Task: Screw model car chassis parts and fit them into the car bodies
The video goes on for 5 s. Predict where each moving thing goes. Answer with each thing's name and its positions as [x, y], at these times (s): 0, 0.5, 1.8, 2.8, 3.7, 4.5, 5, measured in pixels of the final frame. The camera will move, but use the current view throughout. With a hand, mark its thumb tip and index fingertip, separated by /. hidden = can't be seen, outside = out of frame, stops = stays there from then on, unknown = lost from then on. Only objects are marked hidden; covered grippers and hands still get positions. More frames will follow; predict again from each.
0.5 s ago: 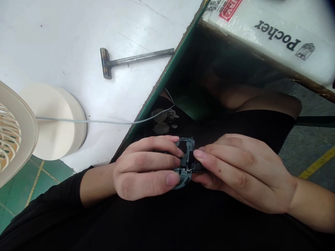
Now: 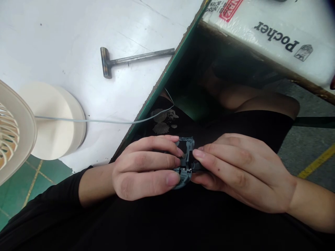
blue-grey model car body: [184, 162] [184, 161] [179, 148] [181, 150] [181, 150] [182, 149] [179, 147]
right hand: [198, 171]/[192, 161] [196, 170]/[189, 165] [186, 146]/[184, 138] [188, 153]/[194, 149] [189, 144]/[192, 146] [189, 141]/[197, 150] [189, 146]/[186, 139]

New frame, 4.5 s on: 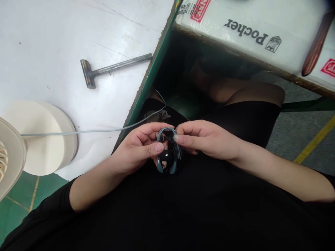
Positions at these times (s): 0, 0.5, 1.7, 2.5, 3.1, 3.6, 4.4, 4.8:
blue-grey model car body: [168, 151] [165, 149] [165, 146] [167, 150] [166, 145] [166, 143] [163, 141] [163, 141]
left hand: [165, 146]/[172, 128] [161, 140]/[170, 125] [160, 139]/[168, 123] [167, 142]/[173, 128] [165, 141]/[170, 123] [165, 141]/[168, 123] [159, 134]/[163, 118] [159, 135]/[163, 119]
right hand: [172, 142]/[184, 149] [172, 147]/[173, 140] [169, 147]/[175, 140] [170, 134]/[177, 142] [170, 139]/[182, 147] [172, 135]/[183, 146] [165, 147]/[185, 148] [167, 148]/[183, 148]

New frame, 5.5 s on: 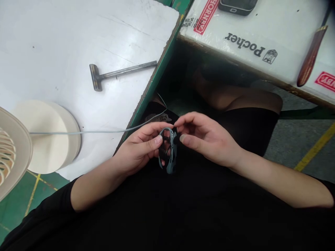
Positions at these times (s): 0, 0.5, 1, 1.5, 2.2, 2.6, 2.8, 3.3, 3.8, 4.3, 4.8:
blue-grey model car body: [168, 149] [165, 157] [175, 140] [175, 140] [174, 143] [176, 145] [176, 146] [176, 147] [175, 136] [168, 134] [169, 135]
left hand: [165, 138]/[171, 128] [170, 137]/[175, 142] [169, 141]/[171, 131] [173, 153]/[171, 129] [174, 159]/[172, 134] [175, 160]/[174, 136] [175, 161]/[175, 137] [175, 161]/[174, 139] [172, 152]/[172, 129] [173, 150]/[167, 122] [173, 149]/[164, 129]
right hand: [176, 142]/[172, 131] [171, 143]/[171, 144] [181, 143]/[178, 133] [171, 159]/[174, 129] [167, 160]/[173, 129] [166, 162]/[176, 138] [166, 163]/[177, 141] [167, 163]/[176, 143] [179, 138]/[174, 125] [180, 122]/[177, 128] [169, 133]/[178, 140]

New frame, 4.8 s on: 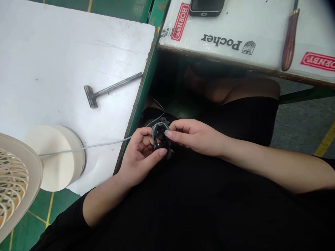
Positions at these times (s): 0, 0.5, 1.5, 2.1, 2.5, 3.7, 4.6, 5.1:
left hand: [168, 152]/[157, 134] [166, 151]/[161, 134] [163, 150]/[155, 136] [160, 144]/[157, 133] [159, 145]/[156, 133] [161, 147]/[154, 135] stops
right hand: [159, 138]/[172, 143] [161, 135]/[175, 144] [165, 134]/[177, 144] [160, 142]/[172, 143] [160, 141]/[172, 143] [163, 150]/[174, 147] [160, 146]/[175, 146] [161, 146]/[173, 145]

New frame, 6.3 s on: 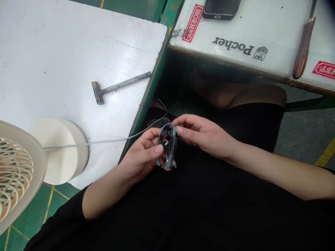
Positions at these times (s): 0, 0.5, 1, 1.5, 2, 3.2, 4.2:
blue-grey model car body: [167, 146] [172, 154] [176, 146] [176, 152] [176, 152] [173, 145] [172, 146]
left hand: [165, 147]/[166, 136] [169, 151]/[180, 143] [172, 147]/[175, 139] [174, 151]/[176, 143] [175, 152]/[175, 144] [173, 156]/[171, 136] [173, 158]/[172, 137]
right hand: [173, 132]/[170, 131] [177, 139]/[176, 140] [173, 134]/[179, 135] [167, 139]/[172, 142] [168, 140]/[172, 142] [176, 150]/[169, 136] [176, 149]/[170, 138]

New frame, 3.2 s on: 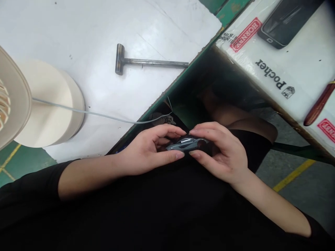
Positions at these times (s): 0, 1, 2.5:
blue-grey model car body: [187, 145] [186, 146] [192, 169]
left hand: [186, 157]/[186, 136] [187, 158]/[186, 137] [181, 179]/[192, 162]
right hand: [188, 152]/[189, 135] [187, 151]/[189, 137] [201, 151]/[184, 144]

